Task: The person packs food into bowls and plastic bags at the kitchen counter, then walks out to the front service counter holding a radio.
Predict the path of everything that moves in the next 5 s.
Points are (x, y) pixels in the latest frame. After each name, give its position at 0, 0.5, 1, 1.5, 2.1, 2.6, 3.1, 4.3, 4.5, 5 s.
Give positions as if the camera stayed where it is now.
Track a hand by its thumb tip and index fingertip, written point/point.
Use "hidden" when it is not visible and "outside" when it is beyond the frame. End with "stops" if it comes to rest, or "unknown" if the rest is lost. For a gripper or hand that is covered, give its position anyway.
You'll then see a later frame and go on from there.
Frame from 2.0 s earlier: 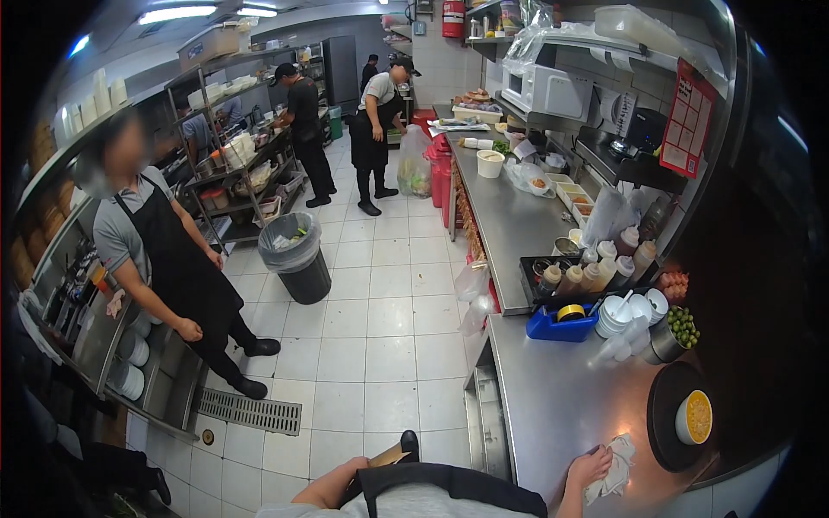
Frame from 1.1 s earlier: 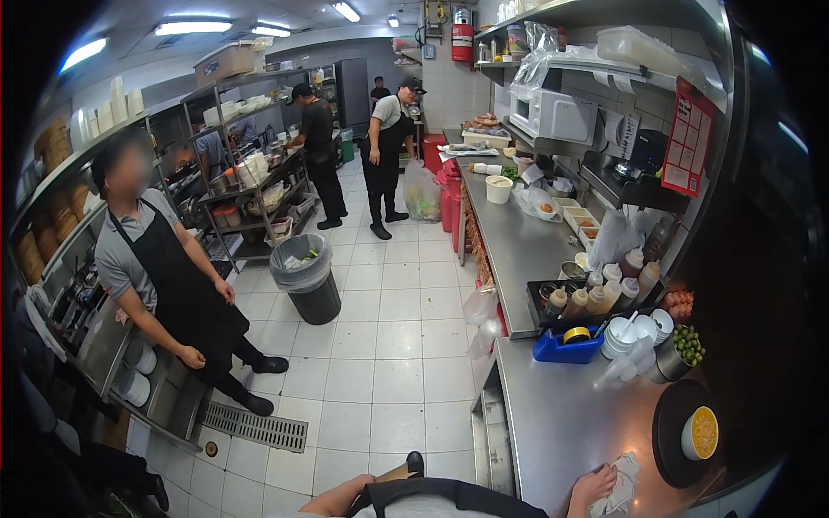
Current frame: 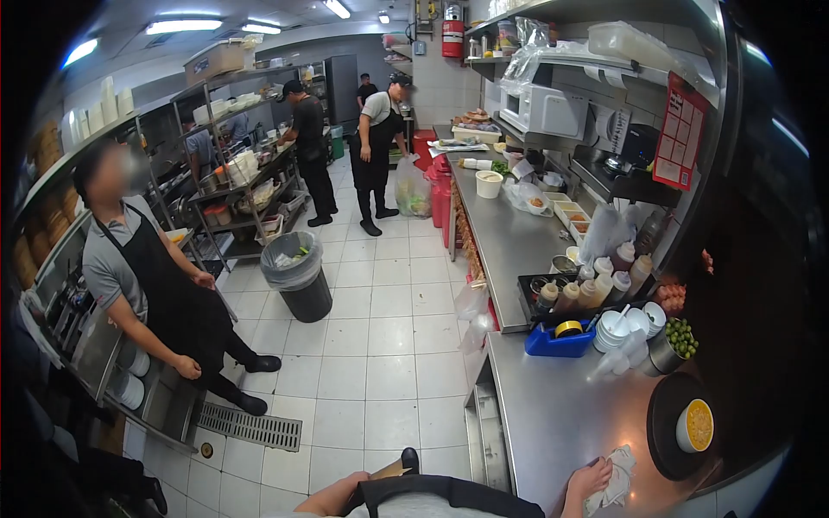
brown paper bag: (386, 470) (388, 470) hidden hidden (360, 454) (302, 414) (303, 401) (306, 292) (331, 275) (401, 231)
right hand: (591, 468)/(601, 459) (593, 469)/(603, 460) (592, 469)/(603, 461) (592, 469)/(603, 461) (573, 468)/(583, 456) (412, 408)/(407, 399) (415, 401)/(418, 398) (415, 294)/(421, 292) (413, 310)/(419, 312) (489, 230)/(489, 232)

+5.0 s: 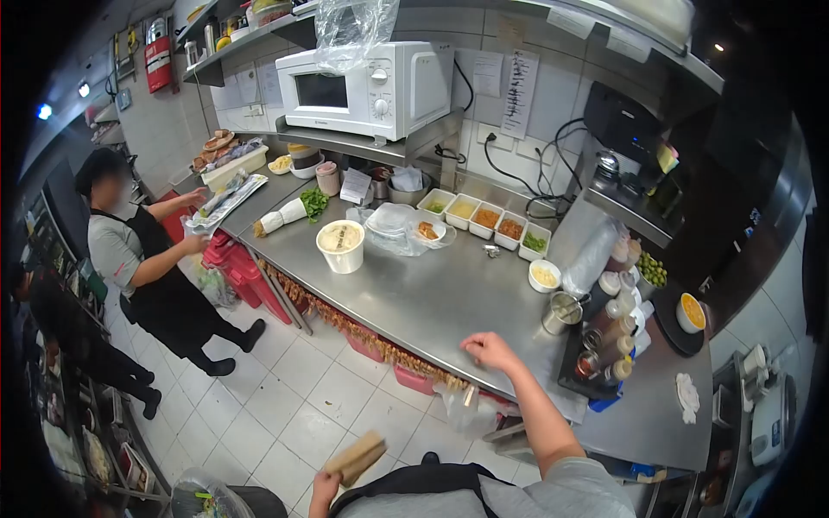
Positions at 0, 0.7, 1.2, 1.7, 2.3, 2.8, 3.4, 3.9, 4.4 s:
brown paper bag: (355, 458) (422, 305) (413, 289) stops
left hand: (339, 478)/(338, 477) (380, 308)/(383, 309) (363, 293)/(366, 299) (371, 291)/(375, 294) (371, 291)/(377, 294) (405, 239)/(410, 230) (403, 222)/(395, 213) (421, 225)/(425, 225) (419, 224)/(422, 225)
right hand: (469, 348)/(465, 348) (435, 240)/(434, 241) (441, 228)/(441, 228) (430, 234)/(432, 234) (433, 234)/(438, 232) (436, 230)/(438, 234) (432, 229)/(432, 234) (426, 229)/(425, 231) (423, 229)/(423, 231)

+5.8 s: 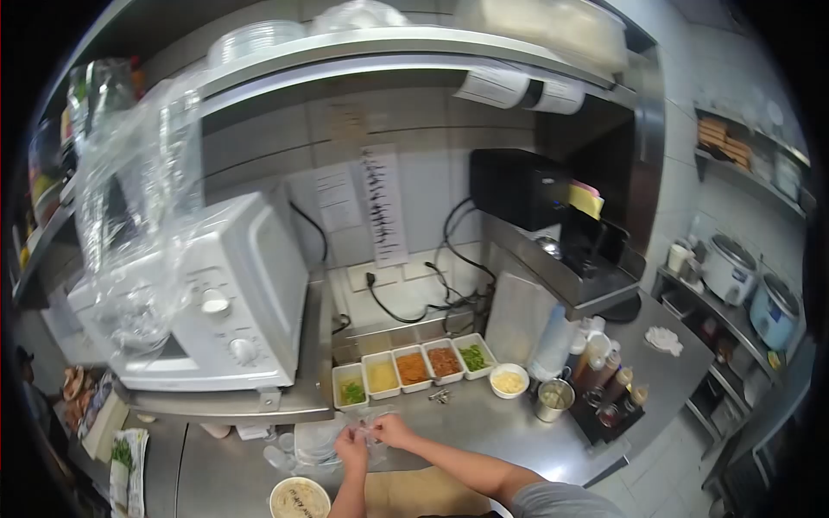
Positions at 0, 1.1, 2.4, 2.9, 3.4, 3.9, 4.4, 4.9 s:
right hand: (369, 430)/(371, 430) (368, 433)/(365, 425) (406, 412)/(405, 410) unknown

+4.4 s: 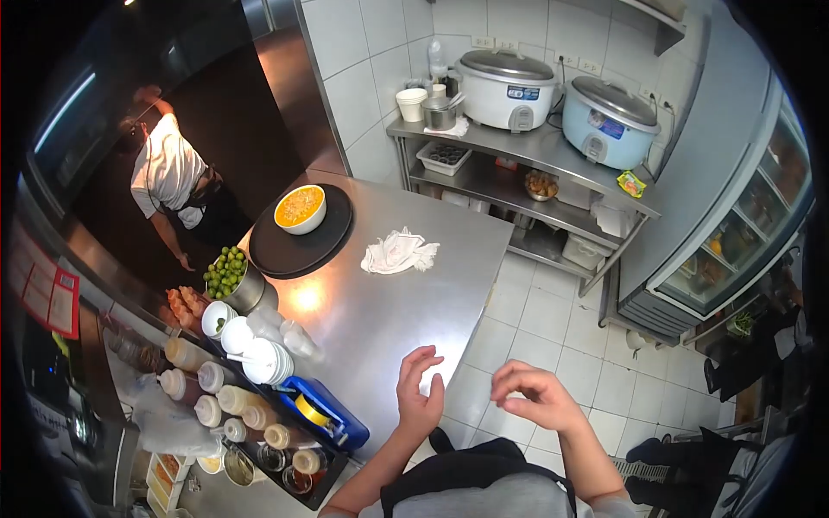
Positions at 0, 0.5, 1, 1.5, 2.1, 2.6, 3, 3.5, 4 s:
white cleaning cloth: (399, 253) (387, 252) (362, 261) (432, 422) (532, 462) (378, 335) stops
left hand: (438, 379)/(441, 364) (406, 367)/(399, 352) (442, 402)/(430, 392) (495, 483)/(492, 472) (546, 453)/(536, 447) (458, 390)/(433, 362) (450, 389)/(443, 358) stops
right hand: (503, 408)/(496, 401) (408, 272)/(394, 262) (376, 283)/(363, 265) (459, 421)/(453, 422) (572, 429)/(564, 428) (595, 423)/(593, 419) (480, 406)/(474, 408) (404, 387)/(401, 384) (402, 380)/(395, 375)

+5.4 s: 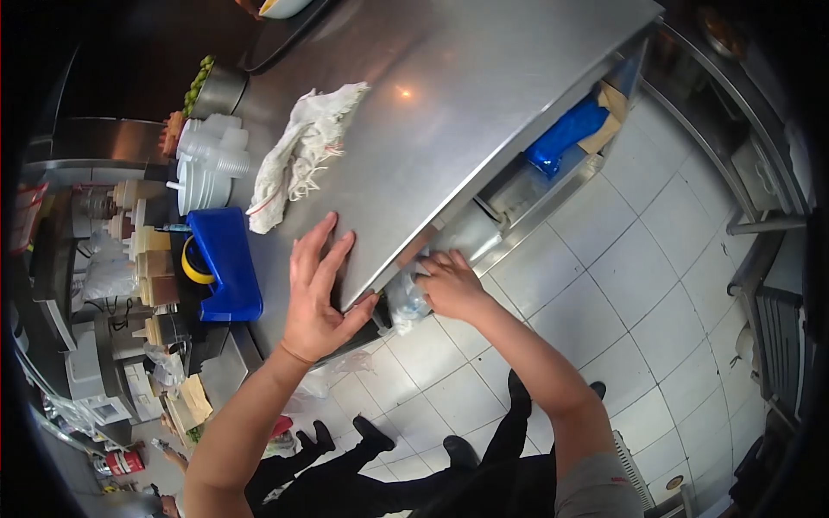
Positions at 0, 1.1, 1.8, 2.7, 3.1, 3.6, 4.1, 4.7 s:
flat white plastic lid: hidden hidden hidden hidden hidden hidden (580, 94) (634, 62)
right hand: (428, 289)/(421, 273) (414, 236)/(408, 217) (444, 270)/(427, 248) (440, 252)/(439, 232) (409, 248)/(423, 239) (517, 165)/(532, 159) (545, 137)/(558, 158) (605, 51)/(588, 38)

